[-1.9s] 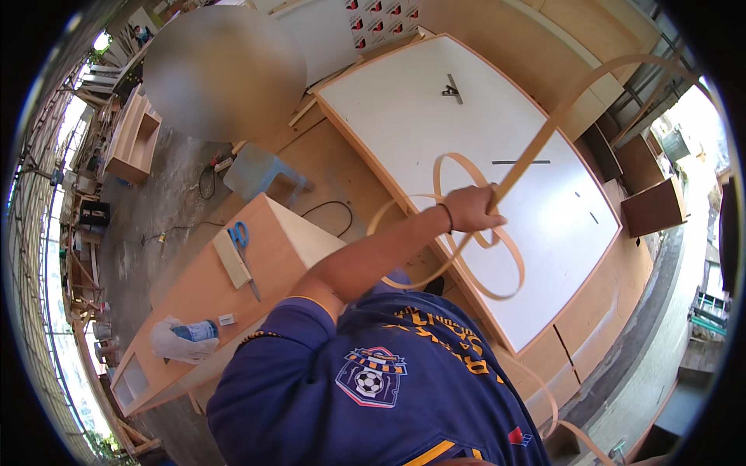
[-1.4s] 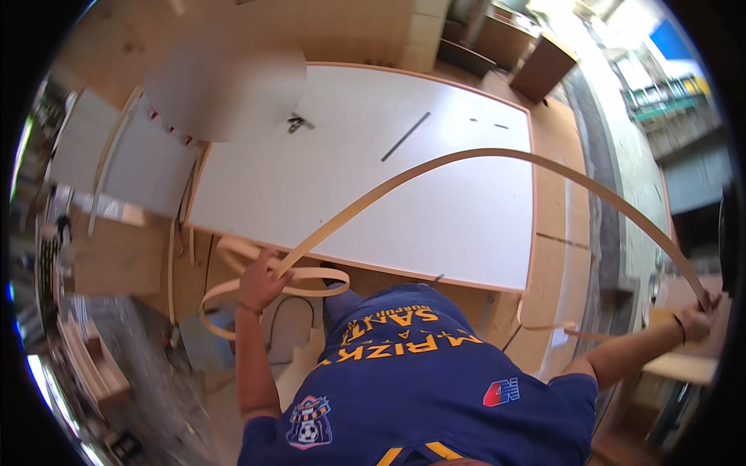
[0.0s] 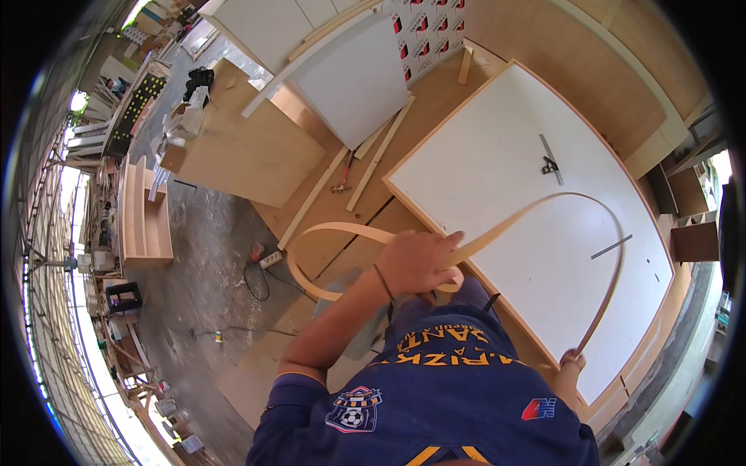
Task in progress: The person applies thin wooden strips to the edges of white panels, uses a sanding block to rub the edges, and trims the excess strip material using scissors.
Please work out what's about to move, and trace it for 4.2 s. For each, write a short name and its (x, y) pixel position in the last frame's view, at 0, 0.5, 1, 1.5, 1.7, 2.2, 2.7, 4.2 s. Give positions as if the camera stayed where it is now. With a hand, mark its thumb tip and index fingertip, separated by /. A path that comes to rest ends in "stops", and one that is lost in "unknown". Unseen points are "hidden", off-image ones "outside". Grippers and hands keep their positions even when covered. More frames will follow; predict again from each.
long thin wooden edging strip: (548, 197) (468, 187) (369, 136) (337, 37) (386, 81) (391, 137) (415, 91) (419, 77)
left hand: (456, 275)/(462, 236) (378, 80)/(376, 60) outside outside (403, 61)/(415, 73) outside (461, 28)/(456, 37) (452, 16)/(442, 20)
right hand: (579, 352)/(578, 351) (581, 337)/(579, 332) (522, 400)/(518, 397) (421, 367)/(425, 370) (387, 152)/(402, 146) (352, 270)/(351, 274) (392, 126)/(420, 125) (396, 133)/(415, 135)

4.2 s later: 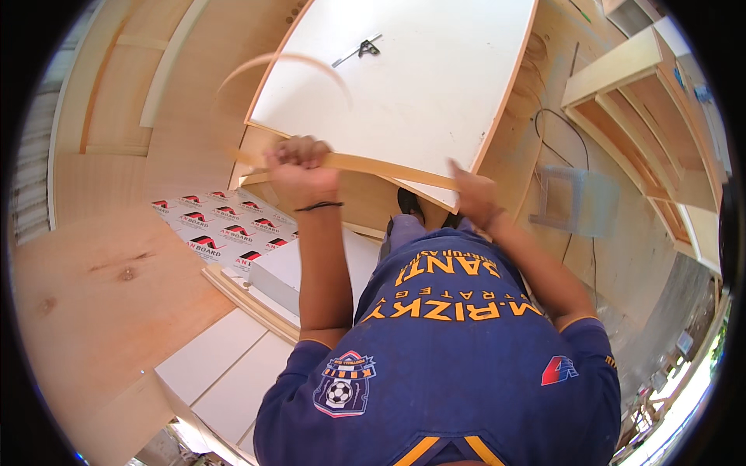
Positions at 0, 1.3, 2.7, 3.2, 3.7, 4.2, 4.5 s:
long thin wooden edging strip: (390, 170) (469, 150) (552, 174) (499, 85) (338, 183) (430, 187) (455, 165)
left hand: (266, 145)/(283, 153) (509, 184)/(520, 160) (202, 29)/(206, 14) (173, 15)/(179, 2) (63, 173)/(64, 160) (214, 181)/(200, 184) (370, 197)/(358, 186)
right hand: (462, 188)/(458, 163) (548, 195)/(547, 197) (612, 259)/(618, 250) (570, 197)/(610, 175) (429, 169)/(437, 108) (506, 205)/(505, 203) (537, 206)/(542, 188)

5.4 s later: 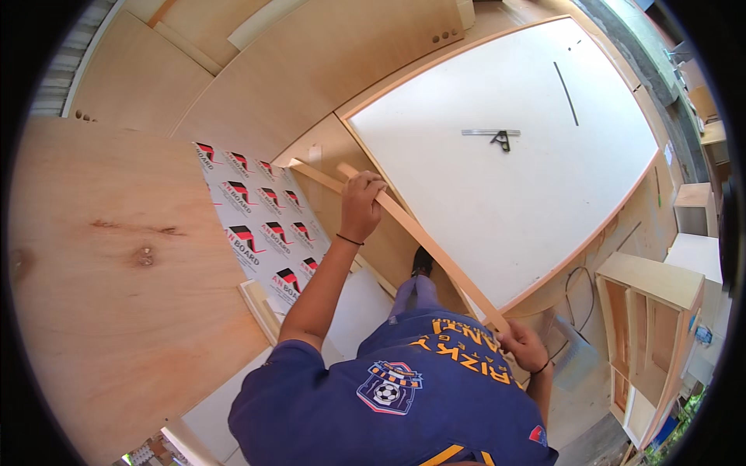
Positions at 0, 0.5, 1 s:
long thin wooden edging strip: (434, 248) (431, 262) (497, 294)
left hand: (379, 195)/(382, 186) (348, 187)/(339, 180) (438, 235)/(441, 251)
right hand: (499, 335)/(495, 330) (503, 339)/(503, 334) (492, 320)/(493, 316)

